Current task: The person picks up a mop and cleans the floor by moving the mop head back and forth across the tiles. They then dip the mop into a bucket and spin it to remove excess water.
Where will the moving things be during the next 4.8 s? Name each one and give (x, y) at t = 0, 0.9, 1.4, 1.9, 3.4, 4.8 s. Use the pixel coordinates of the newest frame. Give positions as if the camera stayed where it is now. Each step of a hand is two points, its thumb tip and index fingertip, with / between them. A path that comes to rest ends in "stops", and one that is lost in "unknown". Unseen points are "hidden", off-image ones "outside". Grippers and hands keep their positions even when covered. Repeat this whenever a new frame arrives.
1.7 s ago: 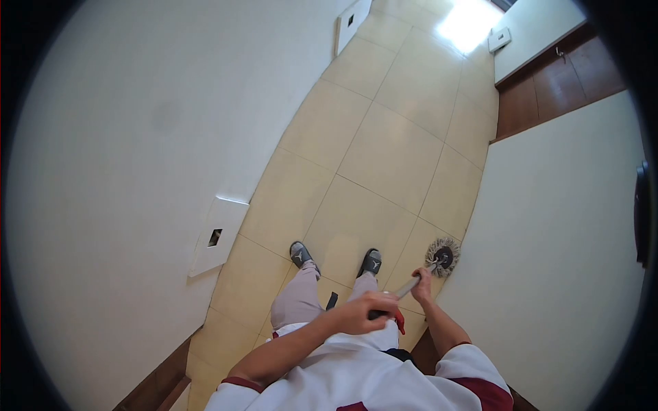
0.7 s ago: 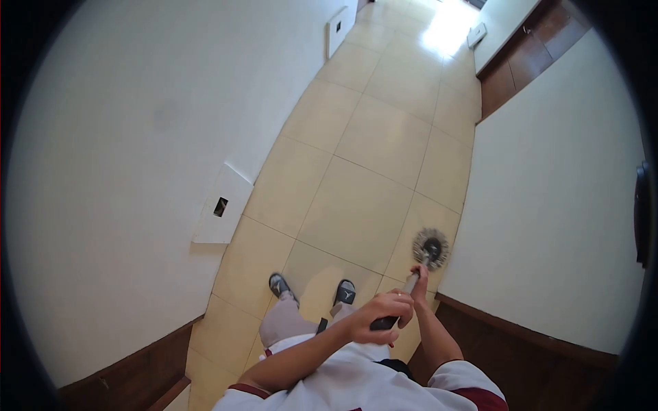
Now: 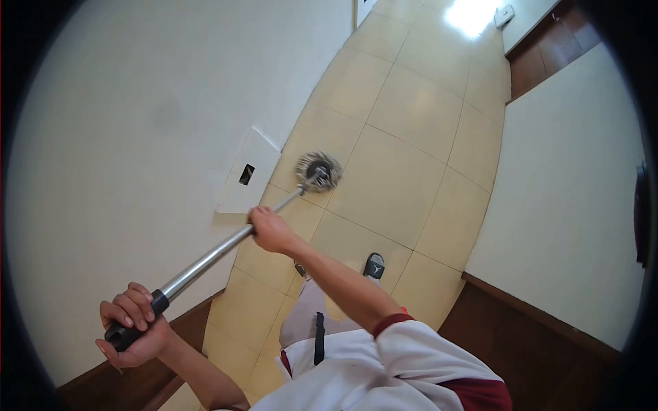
spin mop with metal handle: (243, 233) (195, 284) (368, 356) (255, 361) (441, 376) outside
left hand: (102, 343)/(129, 326) (102, 372)/(112, 358) outside outside outside outside
right hand: (259, 231)/(257, 222) (228, 268)/(224, 262) (373, 319)/(378, 313) (280, 326)/(279, 323) (431, 343)/(434, 344) (319, 377)/(322, 373)

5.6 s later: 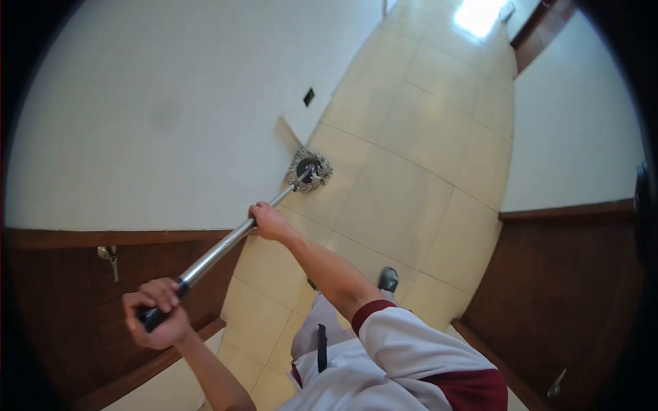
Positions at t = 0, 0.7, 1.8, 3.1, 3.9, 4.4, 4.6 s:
spin mop with metal handle: (242, 230) (292, 291) (245, 316) (198, 364) (248, 388) outside outside
left hand: (130, 324)/(149, 305) (183, 350)/(204, 344) (141, 359)/(160, 358) outside outside outside outside
right hand: (259, 227)/(255, 217) (326, 279)/(326, 272) (288, 302)/(286, 294) (223, 330)/(218, 328) (290, 365)/(287, 360) (262, 379)/(258, 376) (354, 401)/(353, 399)

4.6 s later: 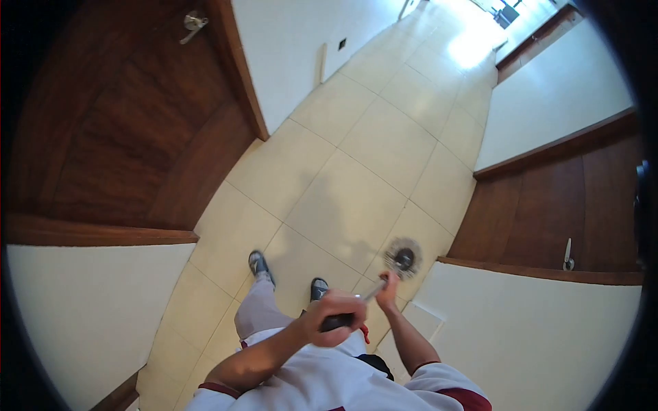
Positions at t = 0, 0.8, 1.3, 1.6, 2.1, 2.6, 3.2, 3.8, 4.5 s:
spin mop with metal handle: (373, 291) (156, 266) (123, 302) (150, 256) (133, 303) (293, 302) (170, 261) (280, 335) (174, 350)
left hand: (342, 330)/(343, 321) (110, 336)/(118, 332) (81, 368)/(89, 360) (108, 314)/(117, 308) (78, 382)/(82, 378) (203, 319)/(220, 310) (72, 325)/(79, 327) (215, 359)/(218, 355) (94, 383)/(102, 381)
right hand: (377, 284)/(379, 275) (190, 246)/(186, 245) (154, 287)/(151, 285) (182, 245)/(177, 236) (143, 322)/(139, 314) (309, 292)/(315, 286) (173, 264)/(171, 259) (306, 324)/(308, 319) (206, 328)/(207, 322)

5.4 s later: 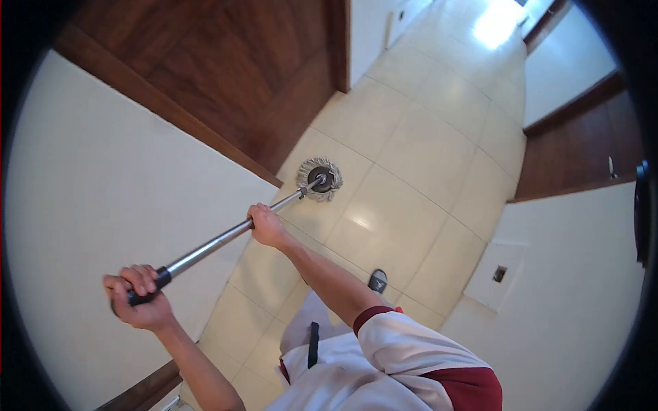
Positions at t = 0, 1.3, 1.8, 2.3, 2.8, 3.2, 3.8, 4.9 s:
spin mop with metal handle: (236, 231) (284, 349) (315, 360) (201, 337) (359, 377) (169, 346) outside outside
left hand: (116, 284)/(126, 290) outside/(208, 408) (245, 407)/(252, 401) (137, 400)/(141, 392) outside (112, 391)/(123, 391) outside outside
right hand: (256, 227)/(254, 220) (316, 317)/(317, 313) (346, 337)/(345, 332) (227, 311)/(224, 306) (377, 355)/(378, 351) (205, 320)/(202, 314) (324, 392)/(331, 389) (277, 395)/(280, 394)

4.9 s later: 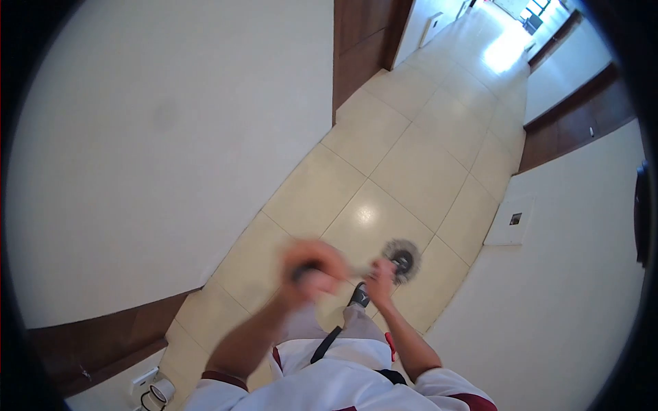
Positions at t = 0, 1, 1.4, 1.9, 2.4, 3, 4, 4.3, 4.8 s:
spin mop with metal handle: (358, 271) (214, 260) (363, 359) (164, 303) (311, 361) (155, 314) (164, 364) (169, 356) (263, 401)
left hand: (319, 279)/(322, 274) (107, 281)/(130, 282) (320, 384)/(328, 385) (102, 353)/(111, 346) (262, 382)/(266, 375) (92, 361)/(99, 357) (114, 394)/(117, 393) (109, 388)/(112, 386) outside
right hand: (362, 273)/(369, 267) (249, 249)/(251, 242) (372, 338)/(376, 337) (201, 284)/(197, 278) (327, 348)/(334, 341) (183, 299)/(179, 292) (193, 341)/(193, 336) (189, 336)/(186, 331) (291, 384)/(291, 383)

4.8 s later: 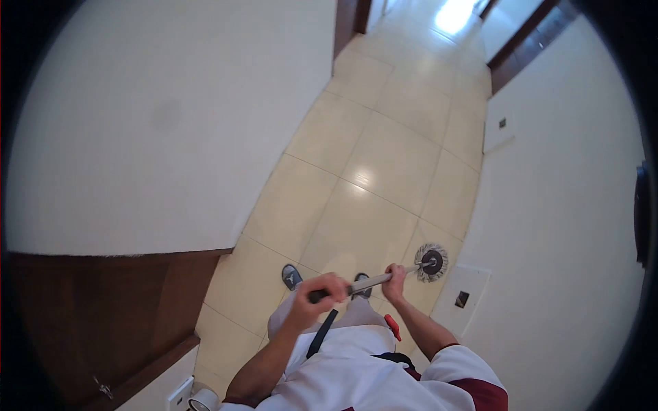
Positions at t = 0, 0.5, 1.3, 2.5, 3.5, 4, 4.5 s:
spin mop with metal handle: (376, 279) (190, 263) (228, 351) (163, 355) outside outside outside
left hand: (336, 306)/(338, 303) (99, 333)/(107, 322) (181, 403)/(188, 399) (122, 405)/(127, 402) outside outside outside
right hand: (383, 277)/(385, 273) (214, 256)/(209, 249) (275, 327)/(274, 323) (197, 328)/(194, 324) (246, 386)/(243, 382) (249, 389)/(249, 386) (262, 393)/(262, 392)

